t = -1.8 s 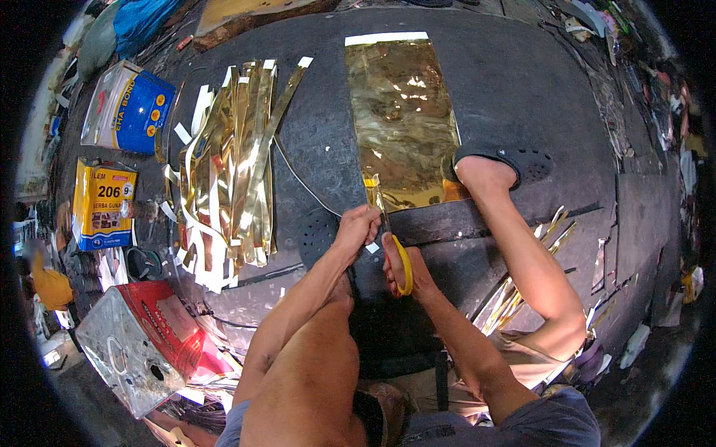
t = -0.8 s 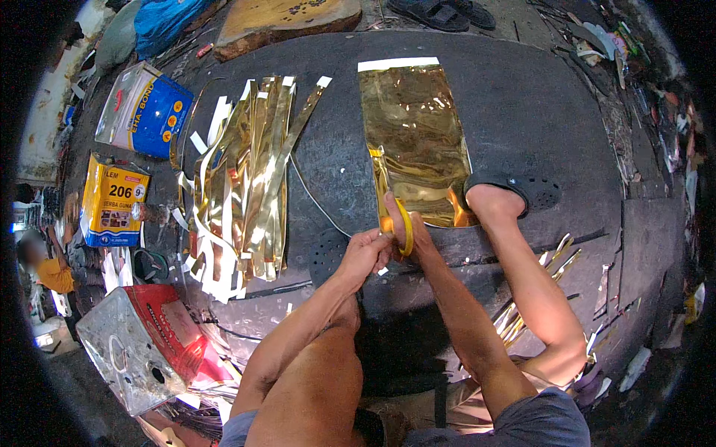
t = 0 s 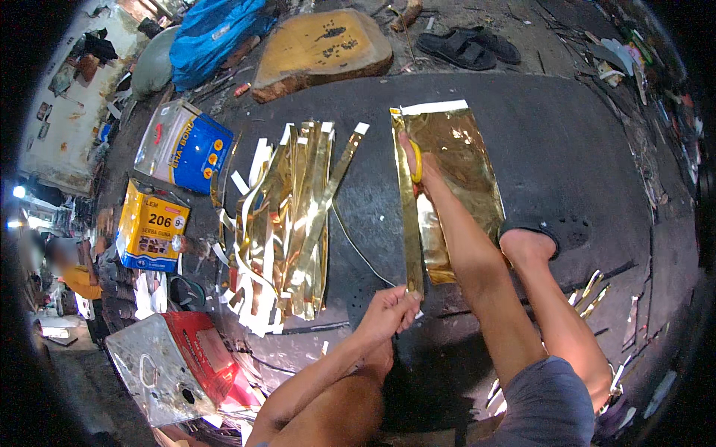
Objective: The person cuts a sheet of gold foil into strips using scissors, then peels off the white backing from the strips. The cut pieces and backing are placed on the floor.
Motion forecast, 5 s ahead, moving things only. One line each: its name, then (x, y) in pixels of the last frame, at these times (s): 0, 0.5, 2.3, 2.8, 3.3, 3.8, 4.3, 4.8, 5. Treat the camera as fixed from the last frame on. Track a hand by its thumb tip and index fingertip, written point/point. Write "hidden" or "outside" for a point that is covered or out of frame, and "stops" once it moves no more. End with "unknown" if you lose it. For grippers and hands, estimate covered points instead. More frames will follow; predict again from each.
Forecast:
yellow and red handled scissors: (409, 145) (402, 119) (450, 329) (444, 326) (449, 321) (443, 311) (445, 310) (442, 271) (438, 251)
gold foil strip: (408, 212) (382, 199) (360, 208) stops
left hand: (418, 291)/(415, 309) (375, 298)/(377, 315) (426, 266)/(427, 267) (425, 257)/(428, 259) (426, 254)/(428, 254) (433, 271)/(426, 282) (435, 271)/(431, 282) stops
right hand: (400, 135)/(407, 157) (395, 108)/(402, 143) (441, 332)/(444, 361) (438, 332)/(442, 360) (446, 321)/(439, 352) (439, 310)/(435, 338) (439, 308)/(439, 337) (442, 265)/(434, 297) (437, 245)/(427, 274)

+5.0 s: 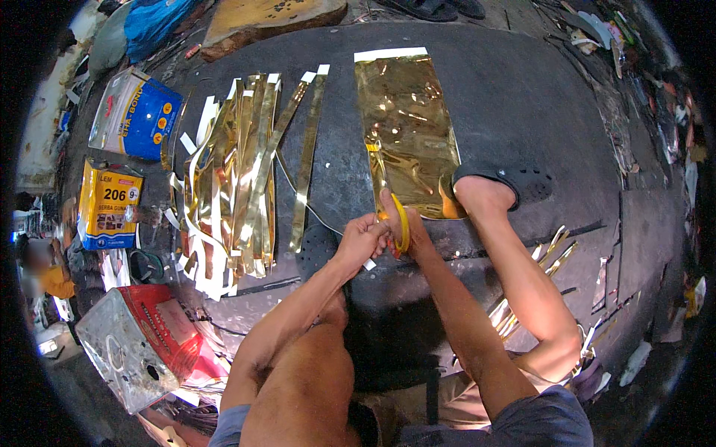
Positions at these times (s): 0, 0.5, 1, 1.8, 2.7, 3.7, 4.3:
yellow and red handled scissors: (390, 199) (382, 148) (370, 97) (369, 61) (406, 282) (409, 258) (409, 250)
gold foil strip: hidden (375, 174) (366, 156) (318, 147) (323, 154) stops
left hand: (388, 221)/(386, 232) (388, 222)/(384, 235) (381, 231)/(378, 244) (326, 242)/(321, 244) (389, 198)/(391, 198) (399, 214)/(394, 225) (398, 215)/(395, 224)
right hand: (388, 192)/(380, 224) (372, 137)/(379, 165) (362, 86)/(368, 116) (361, 48)/(363, 83) (404, 281)/(396, 312) (404, 256)/(402, 285) (404, 244)/(405, 278)

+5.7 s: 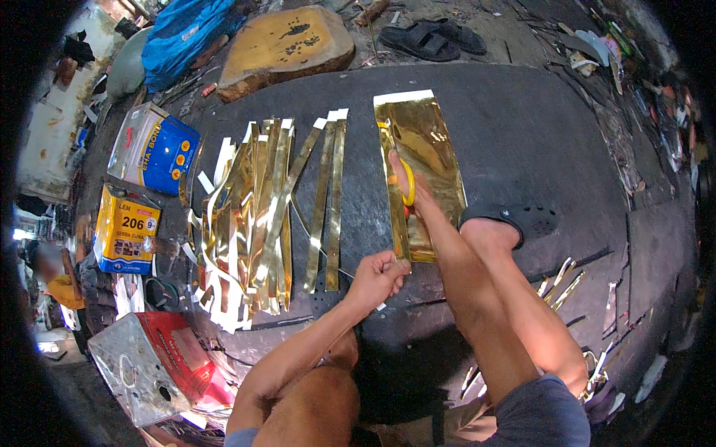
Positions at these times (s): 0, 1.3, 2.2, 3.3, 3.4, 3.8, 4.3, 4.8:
yellow and red handled scissors: (399, 165) (409, 125) (448, 160) (444, 170) stops
gold foil sheet: (427, 168) (413, 176) stops
gold foil strip: (396, 207) (348, 193) (340, 195) (330, 200) (332, 198) (332, 200) (332, 193) (337, 195)
left hand: (409, 262)/(403, 274) (350, 274)/(346, 266) (321, 280)/(318, 272) (300, 277)/(305, 271) (297, 274)/(304, 269) (299, 279)/(305, 275) stops
right hand: (392, 153)/(398, 175) (411, 108)/(403, 150) (432, 169)/(470, 173) (300, 274)/(294, 237) (301, 271)/(296, 235) (299, 274)/(290, 225) (299, 279)/(286, 216) (290, 254)/(294, 198)

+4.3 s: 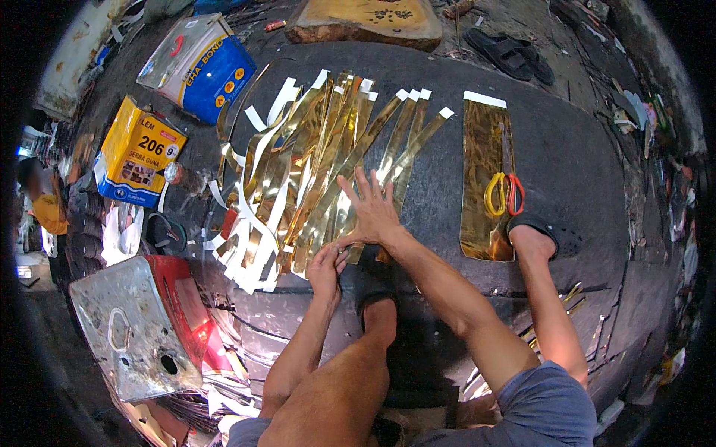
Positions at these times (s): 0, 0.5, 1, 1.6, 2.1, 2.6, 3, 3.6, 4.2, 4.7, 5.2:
yellow and red handled scissors: (507, 177) (507, 177) (507, 177) (507, 177) (506, 169) (498, 176) (510, 193) (495, 327) (456, 320) (465, 305) (467, 309)
gold foil strip: (397, 165) (398, 169) (382, 187) (389, 177) (280, 155) hidden hidden hidden hidden hidden hidden
left hand: (333, 248)/(336, 243) (337, 251)/(337, 246) (336, 251)/(335, 245) (335, 252)/(336, 249) (243, 256)/(231, 256) (453, 250)/(449, 257) (446, 245)/(446, 244) (444, 243)/(442, 239) (444, 237)/(447, 237) (440, 234)/(444, 236) (453, 236)/(450, 242)
right hand: (340, 246)/(344, 176) (347, 217)/(361, 160) (397, 172)/(401, 115) (396, 178)/(402, 116) (489, 183)/(508, 177) (496, 187)/(511, 190) (500, 216)/(495, 219) (502, 344)/(467, 344) (468, 323)/(431, 343) (471, 297)/(441, 316) (475, 306)/(444, 330)

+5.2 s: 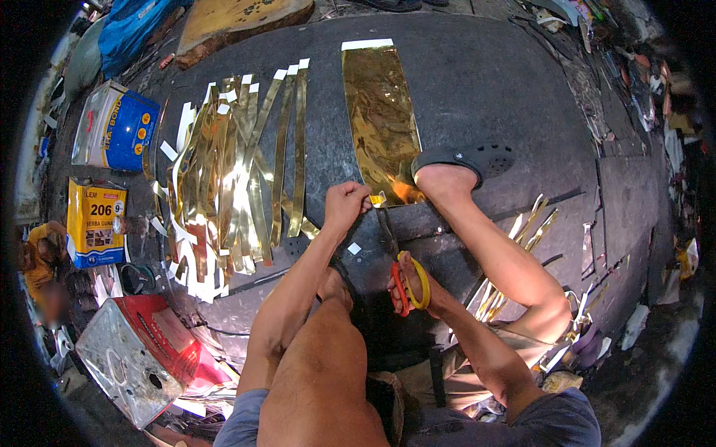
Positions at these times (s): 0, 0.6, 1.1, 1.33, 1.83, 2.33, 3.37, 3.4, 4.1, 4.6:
yellow and red handled scissors: (399, 259) (388, 251) (384, 239) (385, 238) (379, 207) (376, 194) (356, 91) (351, 88) (355, 54) (416, 266)
gold foil strip: hidden hidden hidden hidden hidden hidden (353, 141) (350, 142) (295, 145) (289, 151)
left hand: (369, 188)/(370, 195) (372, 202)/(368, 214) (370, 203)/(368, 215) (371, 203)/(369, 213) (370, 202)/(368, 215) (372, 205)/(371, 217) (367, 212)/(364, 227) (366, 213)/(363, 229) (308, 221)/(299, 229) (381, 198)/(377, 196)
right hand: (408, 254)/(392, 287) (383, 255)/(379, 271) (376, 244)/(377, 265) (376, 242)/(379, 268) (374, 206)/(375, 235) (370, 192)/(370, 220) (343, 91)/(350, 112) (339, 90)/(349, 105) (351, 42)/(352, 79) (435, 263)/(411, 295)

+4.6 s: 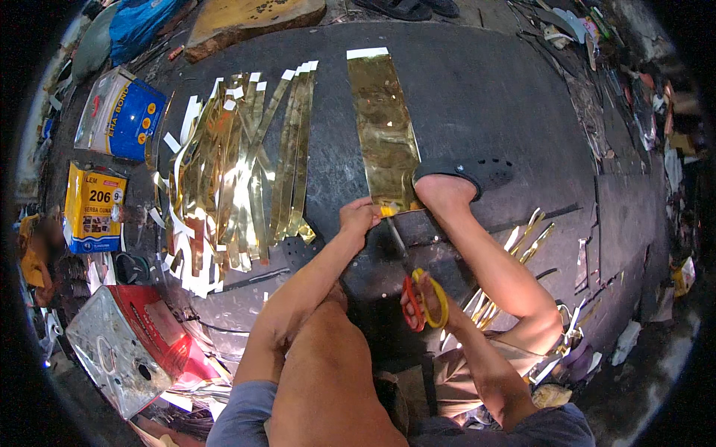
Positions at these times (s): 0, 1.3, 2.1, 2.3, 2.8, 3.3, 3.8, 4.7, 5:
yellow and red handled scissors: (412, 273) (397, 248) (395, 224) (391, 211) (384, 176) (372, 114) (364, 67) (423, 225) (407, 287)
gold foil strip: hidden hidden hidden hidden hidden (367, 144) (348, 125) (270, 146) (270, 146)
left hand: (380, 204)/(376, 202) (382, 210)/(378, 219) (385, 209)/(380, 219) (383, 208)/(382, 218) (386, 205)/(385, 216) (382, 206)/(381, 218) (361, 218)/(361, 232) (396, 202)/(395, 203) (380, 203)/(379, 199)
right hand: (431, 271)/(405, 301) (392, 252)/(391, 272) (390, 219)/(390, 249) (389, 207)/(385, 233) (399, 194)/(428, 199) (366, 104)/(364, 141) (360, 57)/(361, 89) (438, 226)/(411, 253) (418, 287)/(399, 315)

